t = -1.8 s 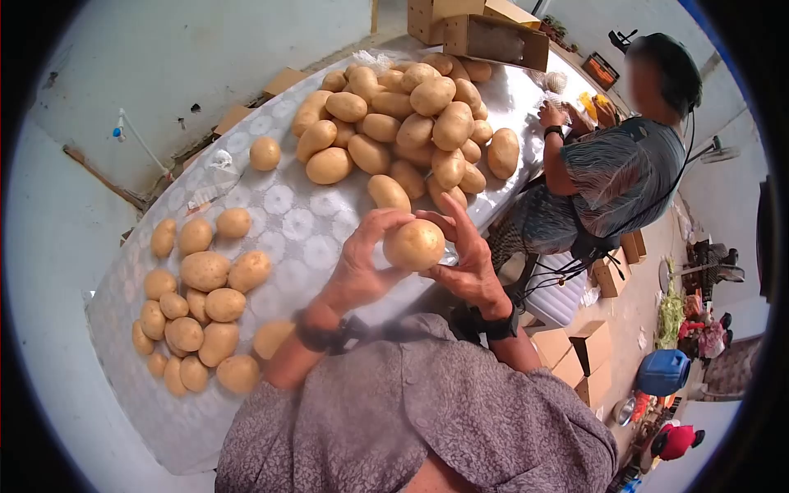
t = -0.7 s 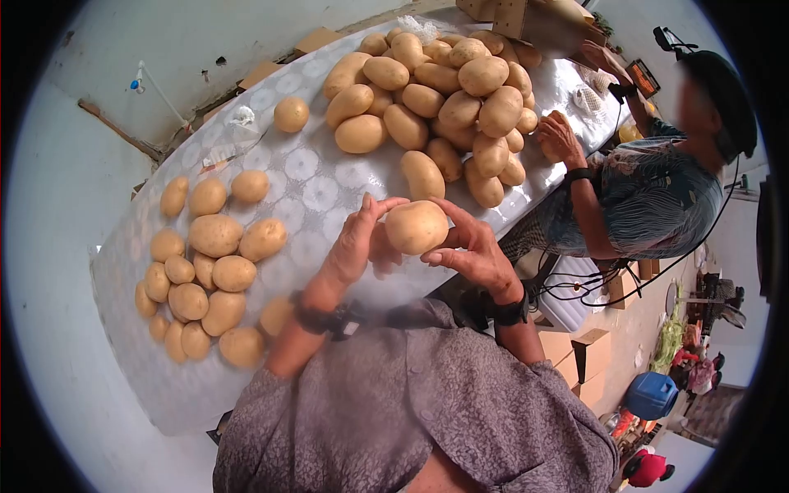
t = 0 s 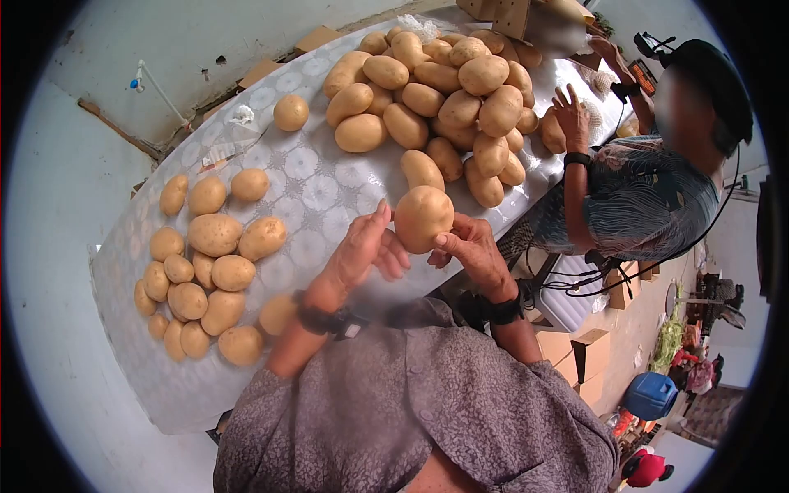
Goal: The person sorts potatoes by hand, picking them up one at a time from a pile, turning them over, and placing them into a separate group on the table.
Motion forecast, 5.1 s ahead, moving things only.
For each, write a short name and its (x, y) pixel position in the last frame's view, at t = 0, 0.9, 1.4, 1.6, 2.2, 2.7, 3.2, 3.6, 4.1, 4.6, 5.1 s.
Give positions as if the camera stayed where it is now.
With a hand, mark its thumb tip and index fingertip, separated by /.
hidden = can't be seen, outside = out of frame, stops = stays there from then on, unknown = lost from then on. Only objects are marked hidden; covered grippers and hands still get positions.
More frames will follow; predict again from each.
oval yellow potato: (423, 219) (424, 217) (491, 202) (532, 168) (536, 147) stops
oblong blemished potato: (263, 238) (263, 238) (263, 238) (263, 238) (263, 238) (263, 238) (269, 231) (319, 222) (395, 220) (402, 226) (402, 249)
left hand: (380, 199)/(409, 223) (409, 227)/(401, 187) (473, 215)/(474, 189) (490, 202)/(490, 181) (394, 183)/(391, 168) (298, 230)/(284, 210) (276, 246)/(262, 218) (307, 214)/(321, 197) (385, 232)/(373, 199) (403, 249)/(392, 207) (403, 266)/(387, 221)
right hand: (435, 234)/(426, 230) (444, 230)/(454, 185) (495, 214)/(498, 177) (530, 173)/(538, 150) (524, 157)/(553, 141) (440, 193)/(442, 184) (360, 260)/(360, 245) (374, 238)/(371, 200) (402, 237)/(393, 211) (409, 256)/(401, 206) (406, 269)/(417, 185)

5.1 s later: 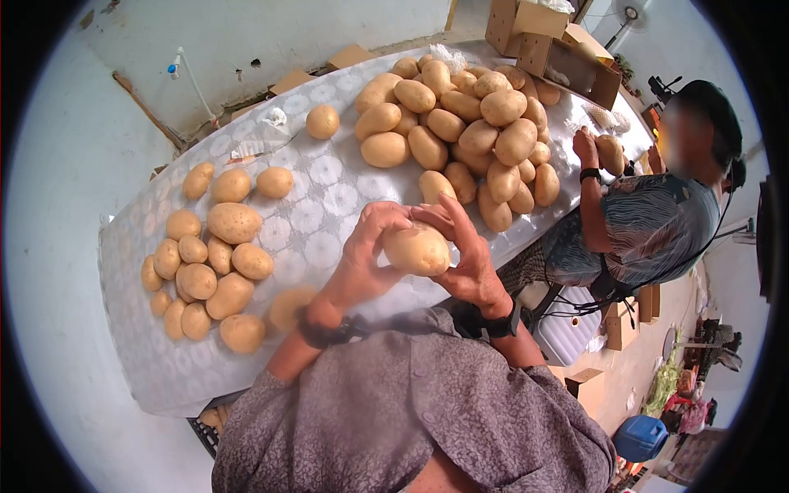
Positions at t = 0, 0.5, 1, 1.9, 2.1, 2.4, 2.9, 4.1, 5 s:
oblong blemished potato: (417, 249) (451, 268) (483, 233) (478, 229) (474, 221) (474, 213) (474, 219) (492, 210) (553, 139)
left hand: (415, 267)/(407, 221) (444, 272)/(460, 263) (471, 262)/(481, 214) (482, 264)/(462, 189) (478, 252)/(458, 193) (477, 222)/(460, 212) (462, 204)/(456, 204) (486, 234)/(479, 188) (477, 199)/(477, 188)
right hand: (418, 269)/(437, 192) (450, 267)/(485, 197) (490, 260)/(513, 180) (506, 263)/(492, 187) (496, 253)/(485, 186) (506, 222)/(475, 201) (512, 211)/(475, 197) (505, 240)/(507, 182) (545, 148)/(563, 137)

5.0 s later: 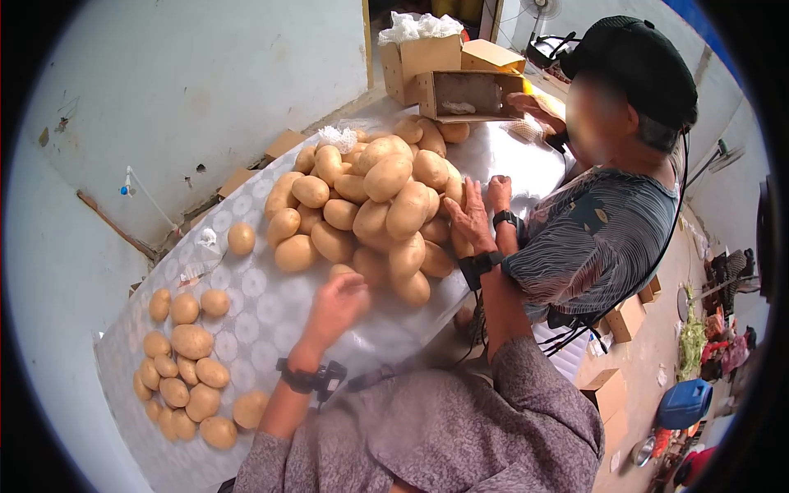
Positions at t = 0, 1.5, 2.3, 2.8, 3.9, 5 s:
oblong blemished potato: (452, 187) (435, 212) (435, 212) (435, 212) hidden hidden
large smooth potato: (251, 409) (265, 379) (307, 349) (305, 369) (308, 355) (308, 363)
left hand: (362, 292)/(363, 280) (272, 394)/(259, 361) (308, 359)/(312, 331) (320, 381)/(295, 340) (301, 355)/(299, 314) (302, 376)/(300, 325)
right hand: (446, 201)/(467, 178) (300, 371)/(298, 343) (321, 364)/(310, 332) (324, 391)/(311, 315) (331, 355)/(323, 316) (336, 379)/(323, 329)

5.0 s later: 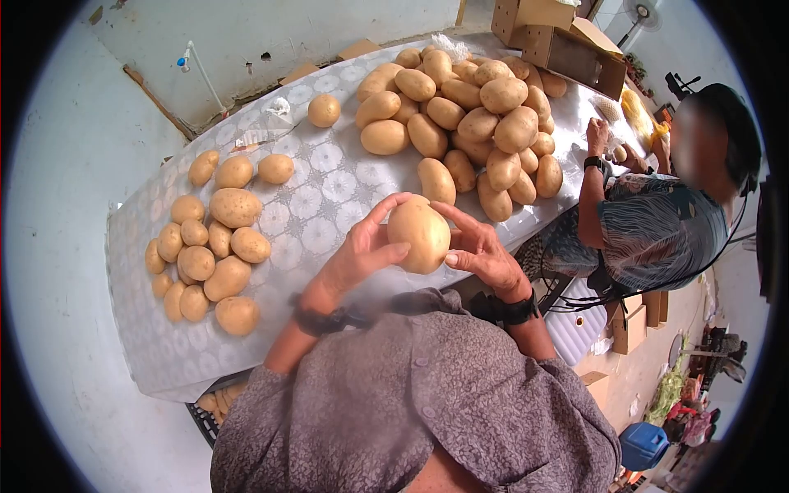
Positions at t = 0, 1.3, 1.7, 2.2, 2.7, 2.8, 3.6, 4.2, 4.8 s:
large smooth potato: (418, 235) (426, 223) (435, 224) (447, 215) (427, 220) (421, 223) (531, 170) (550, 138) (548, 140)
left hand: (410, 248)/(409, 196) (420, 234)/(421, 217) (426, 214)/(427, 200) (445, 228)/(437, 185) (417, 252)/(418, 206) (409, 254)/(412, 208) (495, 210)/(503, 178) (429, 197)/(433, 179) (281, 245)/(266, 225)
right hand: (445, 260)/(433, 206) (451, 236)/(429, 220) (468, 225)/(446, 199) (474, 241)/(460, 197) (445, 253)/(444, 219) (436, 256)/(439, 221) (515, 184)/(547, 152) (543, 141)/(568, 129) (426, 184)/(433, 166)

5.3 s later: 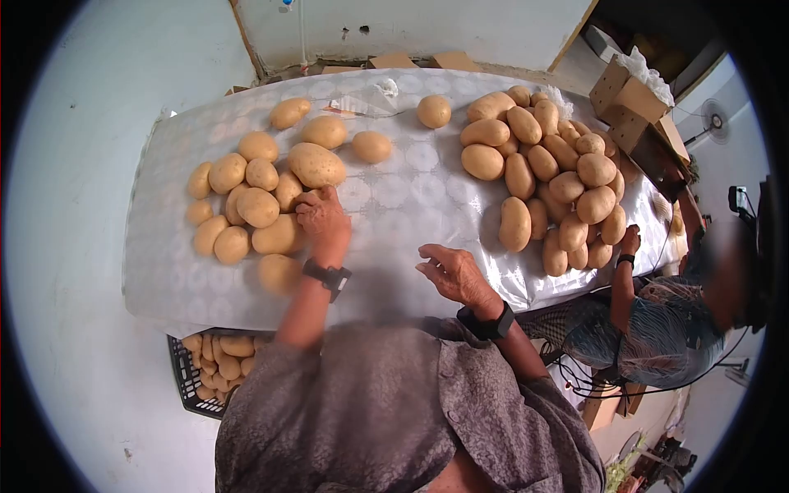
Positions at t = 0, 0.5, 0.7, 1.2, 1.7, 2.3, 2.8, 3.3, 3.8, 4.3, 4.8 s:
speckled oval potato: (313, 205) (415, 222) (457, 232) (486, 241) (487, 252) (478, 246) (474, 253) (475, 255) (480, 255) (482, 264) (487, 259)
left hand: (342, 217)/(322, 188) (395, 210)/(424, 195) (440, 210)/(459, 198) (489, 265)/(489, 211) (474, 275)/(497, 223) (484, 236)/(484, 212) (477, 225)/(477, 227) (477, 249)/(481, 224) (475, 276)/(483, 229) (473, 275)/(496, 243) (476, 278)/(499, 226)
right hand: (420, 266)/(424, 253) (456, 240)/(440, 231) (480, 243)/(452, 229) (493, 262)/(511, 221) (491, 281)/(519, 215) (501, 250)/(500, 225) (499, 253)/(482, 244) (495, 262)/(494, 236) (485, 282)/(493, 236) (486, 283)/(509, 232) (489, 284)/(521, 232)

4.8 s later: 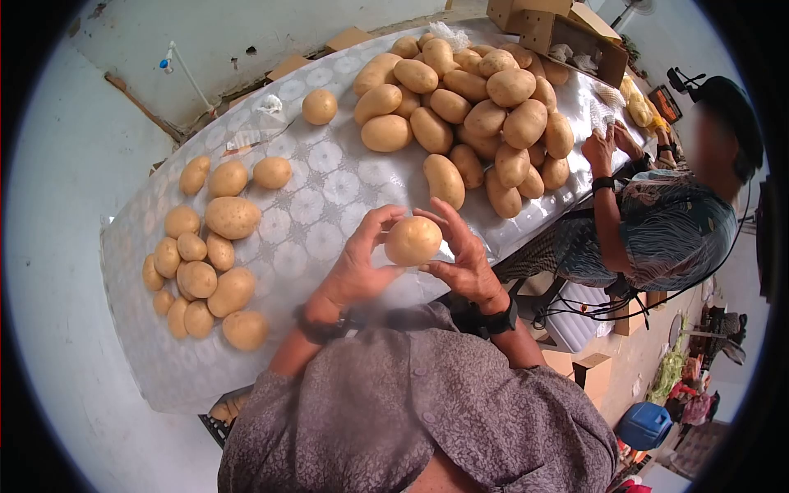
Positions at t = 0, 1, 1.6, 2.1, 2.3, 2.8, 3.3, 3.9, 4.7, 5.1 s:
speckled oval potato: (413, 240) (449, 247) (534, 161) (541, 164) (553, 161) (551, 166) stops
plump round potato: (244, 329) (244, 329) (244, 329) (244, 329) (244, 329) (244, 329) (241, 331) (273, 278) (442, 211) (485, 222)
left hand: (405, 268)/(402, 206) (457, 247)/(450, 205) (519, 203)/(516, 174) (439, 196)/(440, 173) (378, 213)/(370, 188) (258, 297)/(230, 275) (264, 327)/(220, 318) (281, 299)/(252, 244) (446, 239)/(405, 167) (483, 255)/(449, 153)
right hand: (422, 269)/(432, 199) (458, 259)/(473, 197) (540, 153)/(568, 136) (546, 147)/(567, 136) (528, 153)/(546, 137) (383, 236)/(388, 217) (383, 253)/(386, 240) (342, 261)/(340, 242) (460, 225)/(458, 176) (514, 247)/(506, 174)

